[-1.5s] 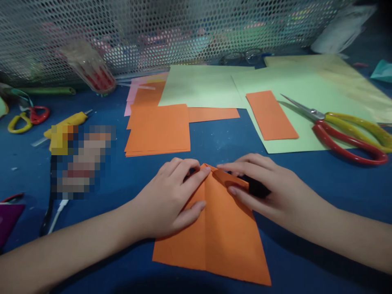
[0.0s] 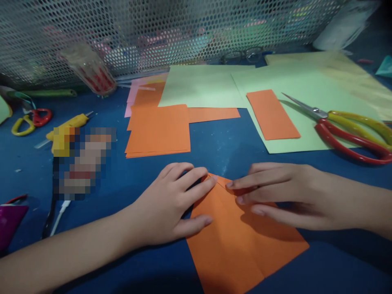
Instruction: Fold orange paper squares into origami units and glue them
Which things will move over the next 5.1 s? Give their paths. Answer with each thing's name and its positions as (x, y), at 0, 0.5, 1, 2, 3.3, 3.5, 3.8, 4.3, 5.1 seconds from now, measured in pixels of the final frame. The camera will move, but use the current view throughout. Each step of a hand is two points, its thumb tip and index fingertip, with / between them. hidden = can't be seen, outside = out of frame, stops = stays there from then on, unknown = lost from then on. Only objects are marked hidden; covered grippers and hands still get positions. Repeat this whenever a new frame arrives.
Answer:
partly folded orange paper square: (236, 230) (235, 230) (235, 231) (238, 163) (203, 175) stops
left hand: (213, 217)/(214, 183) (212, 216)/(215, 180) (215, 222)/(213, 181) (206, 204)/(203, 175) (209, 217)/(212, 212) (211, 223)/(220, 214) (214, 228)/(230, 218) (216, 232)/(227, 220) (212, 233)/(222, 226)
right hand: (253, 202)/(238, 210) (241, 200)/(244, 214) (247, 200)/(261, 212) (245, 196)/(227, 165) (245, 193)/(238, 192) (239, 186)/(241, 189) (237, 190)/(237, 193) (237, 192)/(241, 196) (230, 179)/(233, 176)

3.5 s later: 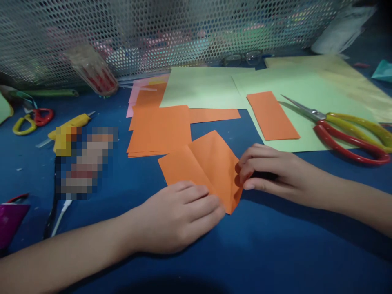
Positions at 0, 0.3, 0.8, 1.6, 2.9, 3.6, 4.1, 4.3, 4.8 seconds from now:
left hand: (215, 219)/(222, 211) (218, 225)/(232, 215) (219, 228)/(229, 218) (215, 230)/(224, 223) (212, 224)/(235, 215) (211, 225)/(238, 218) (211, 230)/(236, 220) (217, 235)/(235, 221) (216, 239)/(235, 225)
right hand: (241, 184)/(243, 187) (239, 188)/(239, 191) (240, 190)/(243, 195) (233, 177)/(235, 175) (235, 175)/(246, 178) (233, 174)/(251, 177) (236, 173)/(247, 180) (236, 174)/(244, 180) (242, 179)/(236, 189)

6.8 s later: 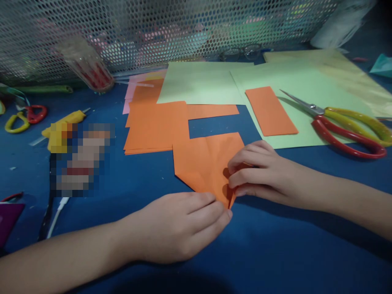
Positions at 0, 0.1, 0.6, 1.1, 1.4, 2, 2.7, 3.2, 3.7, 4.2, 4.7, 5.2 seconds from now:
partly folded orange paper square: (213, 165) (213, 165) (222, 167) (223, 166) (223, 166) (223, 167) (232, 199) (231, 211) (229, 211) (225, 212) (227, 215) (227, 217)
left hand: (218, 231)/(230, 217) (217, 231)/(229, 217) (219, 228)/(227, 218) (217, 229)/(223, 222) (216, 233)/(228, 219) (203, 234)/(217, 231) (226, 241)/(234, 232) (217, 236)/(218, 222) (214, 220)/(216, 201) (216, 218)/(214, 202) (213, 216)/(219, 186) (211, 217)/(218, 189)
right hand: (236, 188)/(231, 191) (236, 191)/(233, 197) (238, 188)/(235, 199) (230, 192)/(236, 182) (246, 176)/(239, 182) (250, 171)/(230, 172) (246, 166)/(238, 153) (242, 166)/(239, 149) (248, 173)/(244, 172) (261, 185)/(233, 178) (251, 192)/(221, 189) (253, 199)/(226, 199)

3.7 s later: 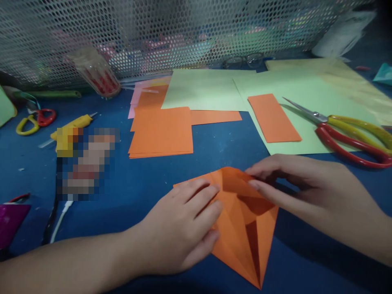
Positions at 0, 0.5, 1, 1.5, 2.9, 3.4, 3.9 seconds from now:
left hand: (218, 227)/(220, 208) (220, 225)/(217, 208) (217, 223)/(223, 192) (215, 224)/(221, 195) (215, 223)/(222, 195) (214, 223)/(223, 202) (214, 224)/(222, 203)
right hand: (252, 180)/(248, 179) (265, 193)/(236, 184) (255, 200)/(225, 196) (258, 207)/(229, 206) (249, 208)/(224, 213) (262, 206)/(231, 196) (272, 219)/(255, 210)

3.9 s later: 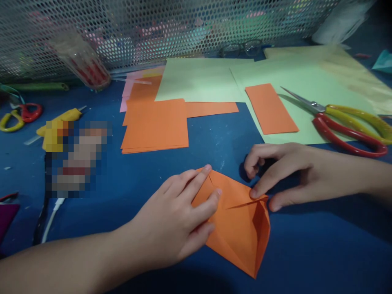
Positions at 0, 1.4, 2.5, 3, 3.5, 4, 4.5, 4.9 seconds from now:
left hand: (209, 218)/(217, 197) (213, 219)/(226, 195) (212, 220)/(227, 195) (215, 220)/(227, 195) (215, 220)/(227, 193) (216, 219)/(224, 194) (214, 220)/(222, 197) (218, 222)/(223, 197)
right hand: (268, 211)/(250, 202) (269, 203)/(265, 203) (258, 199)/(259, 185) (259, 196)/(257, 184) (259, 191)/(254, 184) (255, 192)/(251, 183) (258, 190)/(232, 187) (258, 192)/(231, 189)

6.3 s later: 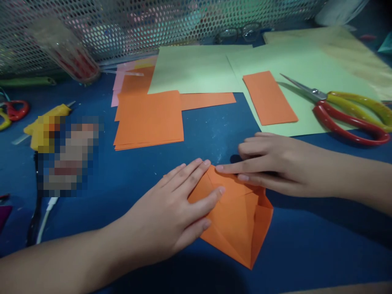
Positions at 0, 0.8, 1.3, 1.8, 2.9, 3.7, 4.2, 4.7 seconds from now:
partly folded orange paper square: (225, 208) (224, 208) (224, 208) (224, 209) (222, 210) (226, 204) (225, 180) (220, 169)
left hand: (209, 215)/(219, 192) (209, 215)/(218, 193) (209, 214)/(219, 192) (209, 213)/(218, 193) (206, 213)/(221, 191) (192, 192)/(201, 180) (189, 197)/(198, 195) (202, 213)/(215, 205)
right hand: (241, 175)/(214, 173) (273, 213)/(249, 198) (255, 219)/(252, 208) (247, 212)/(240, 206) (258, 220)/(239, 230) unknown

